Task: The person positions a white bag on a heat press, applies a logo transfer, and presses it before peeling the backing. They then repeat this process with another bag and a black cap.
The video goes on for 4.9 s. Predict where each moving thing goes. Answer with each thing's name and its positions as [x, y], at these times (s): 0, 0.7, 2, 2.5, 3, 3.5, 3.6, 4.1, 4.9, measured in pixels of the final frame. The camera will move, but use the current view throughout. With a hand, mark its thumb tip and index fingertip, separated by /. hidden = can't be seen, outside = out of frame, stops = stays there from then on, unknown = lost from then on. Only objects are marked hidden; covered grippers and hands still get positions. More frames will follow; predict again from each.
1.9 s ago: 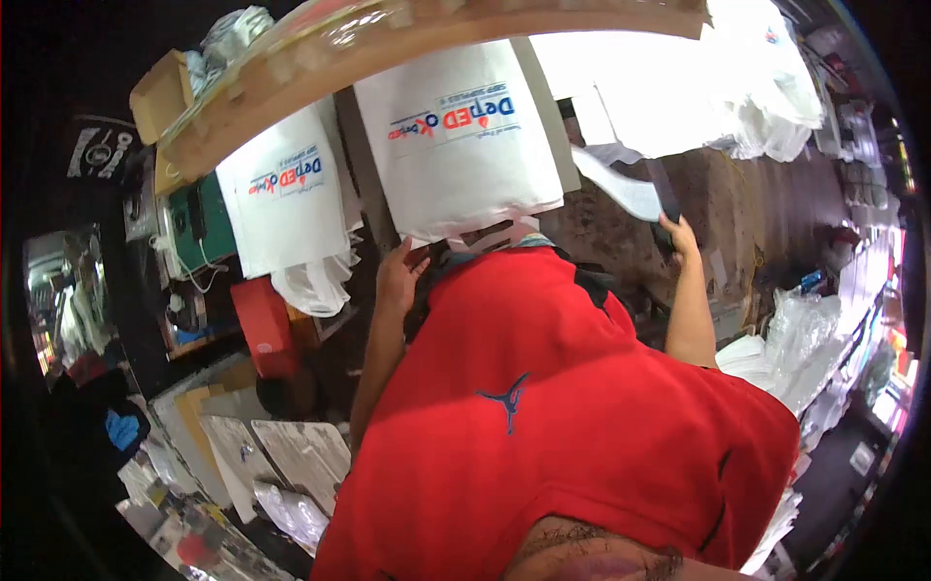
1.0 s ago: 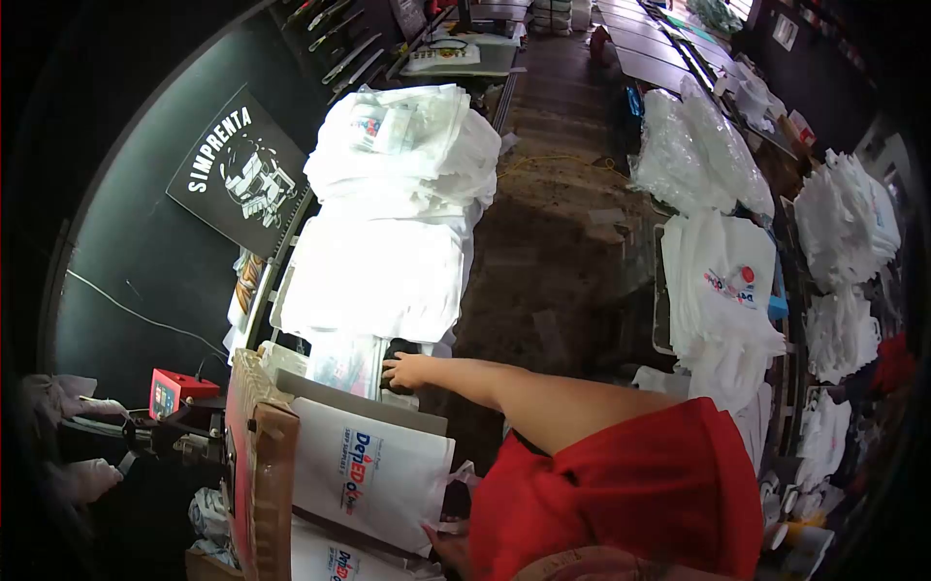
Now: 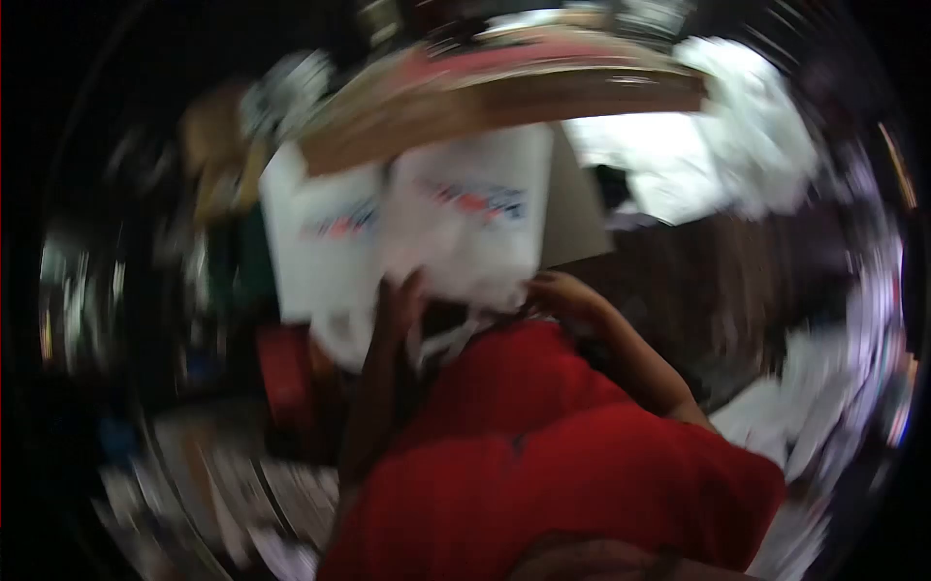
white tote bag with logo: [465, 218] [329, 234] [322, 228] [329, 235] stops
white tote bag: [662, 163] [662, 163] [662, 163] [662, 163] [671, 154] [673, 157] [673, 158] [783, 171] [513, 209]
left hand: [424, 283]/[417, 263] [307, 301]/[301, 295] [285, 292]/[284, 301] [286, 327]/[279, 336] [377, 296]/[364, 293] [524, 263]/[519, 258] [544, 263]/[539, 258] [660, 231]/[651, 204] [472, 216]/[463, 221]
right hand: [525, 279]/[523, 285] [370, 273]/[379, 271] [365, 259]/[374, 245] [629, 186]/[634, 187] [652, 214]/[662, 198] [653, 208]/[660, 201] [657, 205]/[660, 201] [816, 168]/[810, 159] [601, 256]/[600, 247]

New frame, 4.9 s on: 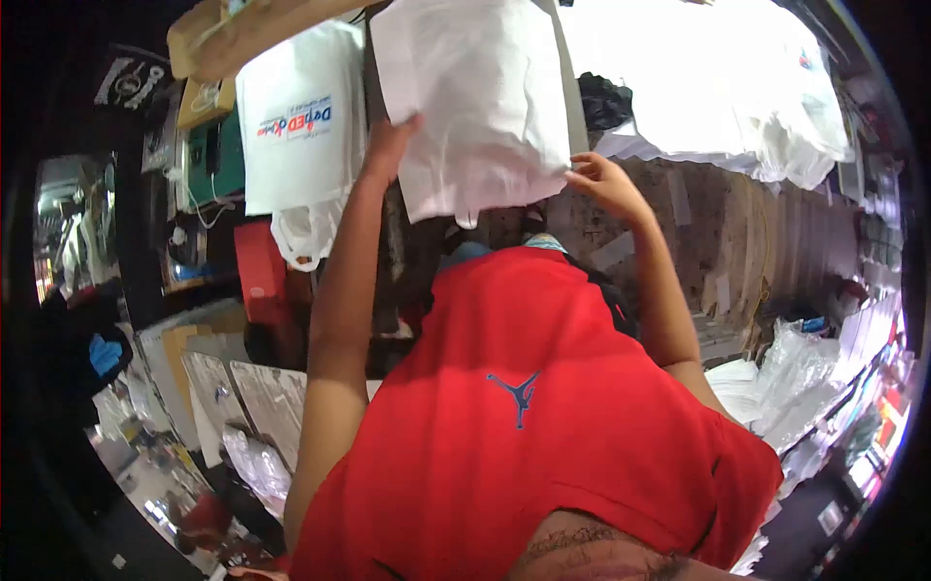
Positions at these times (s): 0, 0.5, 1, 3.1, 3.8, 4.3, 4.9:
white tote bag: [477, 105] [461, 125] [449, 117] [360, 179] stops
red heat press lid with handle: [262, 26] hidden hidden outside [461, 74] [459, 72] [486, 51]
left hand: [423, 107]/[420, 114] [396, 193]/[406, 186] [415, 197]/[452, 190] unknown
right hand: [570, 169]/[574, 160] [549, 181]/[555, 182] [569, 143]/[552, 137] [621, 132]/[621, 139] [592, 47]/[596, 16] [592, 51]/[590, 25] [598, 55]/[601, 35]

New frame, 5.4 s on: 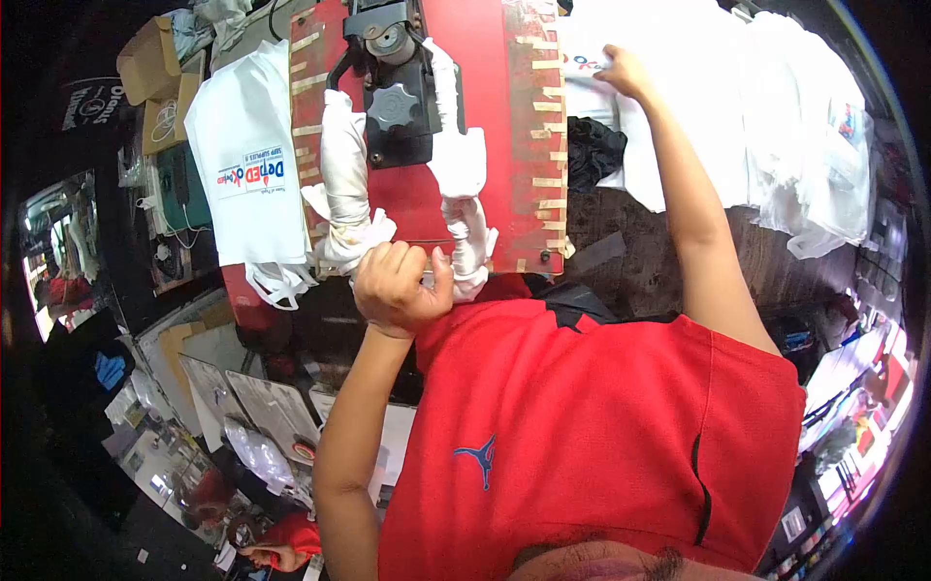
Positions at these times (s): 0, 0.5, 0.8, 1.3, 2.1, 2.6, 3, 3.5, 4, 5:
white tote bag: [293, 430] [293, 430] [293, 430] [293, 430] [293, 430] [293, 430] [293, 430] [293, 430] [373, 252] [392, 222]
logo transfer film: [586, 62] [659, 64] [666, 176] [390, 316] [349, 278] [439, 253] [385, 201] [450, 200] [438, 206] [437, 211]
red heat press lid with handle: [429, 138] [381, 288] [313, 453] [304, 453] stops
left hand: [434, 246]/[418, 272] [428, 261]/[412, 287] [385, 381]/[380, 381] [392, 374]/[388, 329] [294, 307]/[291, 299] [389, 310]/[401, 289] [362, 228]/[366, 225] [394, 230]/[401, 221] [352, 155]/[337, 154] [427, 163]/[442, 136]
right hand: [592, 71]/[604, 46] [660, 52]/[686, 12] [714, 222]/[716, 209] [350, 370]/[351, 337] [408, 307]/[409, 285] [438, 289]/[428, 238] [474, 230]/[480, 213] [492, 181]/[468, 175] [499, 130]/[528, 130] [468, 234]/[492, 192]

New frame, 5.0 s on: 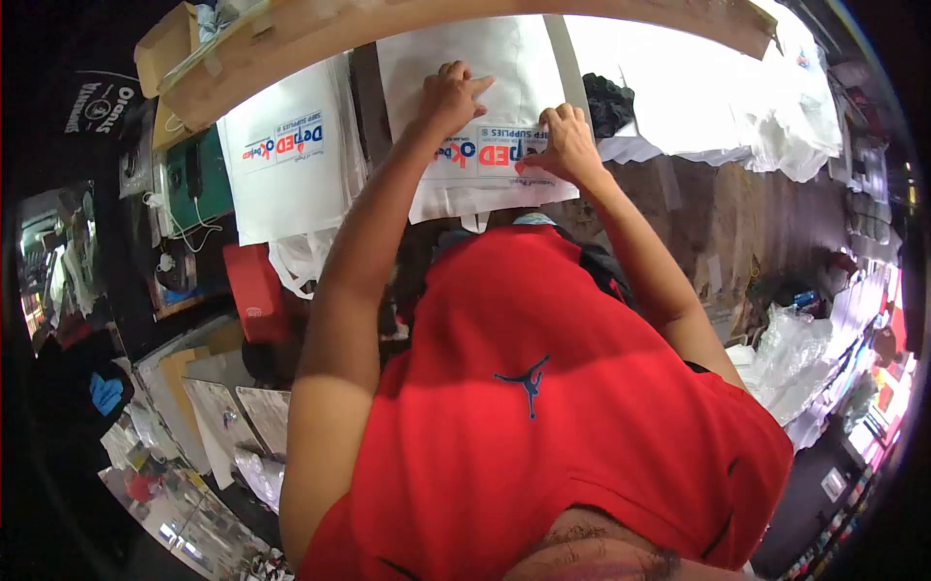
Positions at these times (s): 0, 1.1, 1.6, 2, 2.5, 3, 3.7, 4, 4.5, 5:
logo transfer film: [487, 153] [473, 88] stops
left hand: [481, 102]/[494, 76] [485, 156]/[467, 119] stops
right hand: [526, 160]/[544, 120] [512, 64]/[518, 47] [537, 95]/[553, 64] [515, 146]/[541, 108] stops

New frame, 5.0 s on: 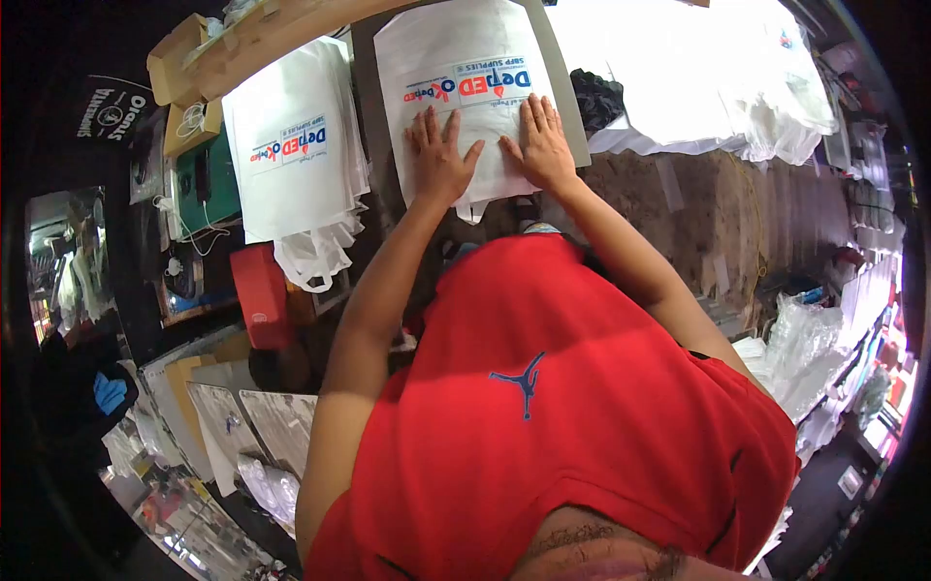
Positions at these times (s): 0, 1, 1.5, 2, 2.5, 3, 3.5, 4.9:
red heat press lid with handle: [284, 26] [284, 26] [284, 26] [366, 37] [452, 62] [452, 78] [448, 75] [454, 90]
left hand: [481, 138]/[456, 107] [496, 93]/[481, 66] unknown
right hand: [504, 134]/[528, 97] [737, 104]/[713, 86] unknown

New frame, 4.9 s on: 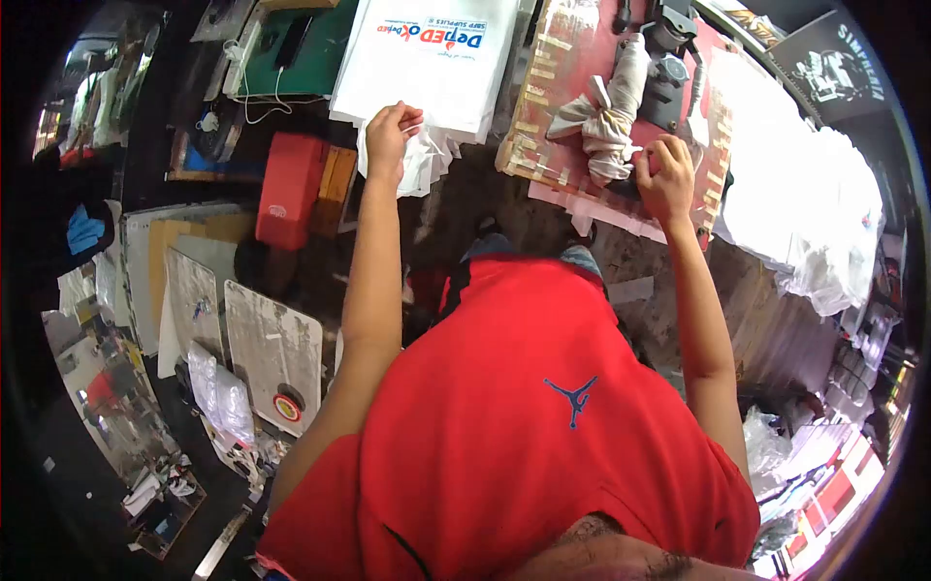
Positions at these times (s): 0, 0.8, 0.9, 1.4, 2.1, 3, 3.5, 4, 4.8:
white tote bag with logo: [426, 51] [421, 54] [420, 62] [424, 54] [448, 34] stops
black cloth: [724, 186] [724, 186] [724, 186] [724, 186] [724, 186] [724, 186] [724, 186] [724, 186] [727, 232]
red heat press lid with handle: [626, 109] [620, 89] [620, 89] [620, 89] [639, 98] [653, 107] [657, 112] [701, 139] [701, 139]
left hand: [401, 101]/[415, 107] [405, 139]/[406, 129] [398, 156]/[400, 152] [394, 143]/[399, 145] [608, 70]/[602, 73] [680, 63]/[639, 56] [681, 70]/[635, 44] [589, 118]/[582, 138] [539, 186]/[537, 189]
right hand: [643, 150]/[650, 148] [446, 117]/[426, 80] [447, 122]/[431, 82] [445, 126]/[432, 84] [636, 154]/[647, 159] [641, 176]/[648, 181] [652, 175]/[657, 190] [780, 194]/[778, 184] [710, 183]/[718, 172]

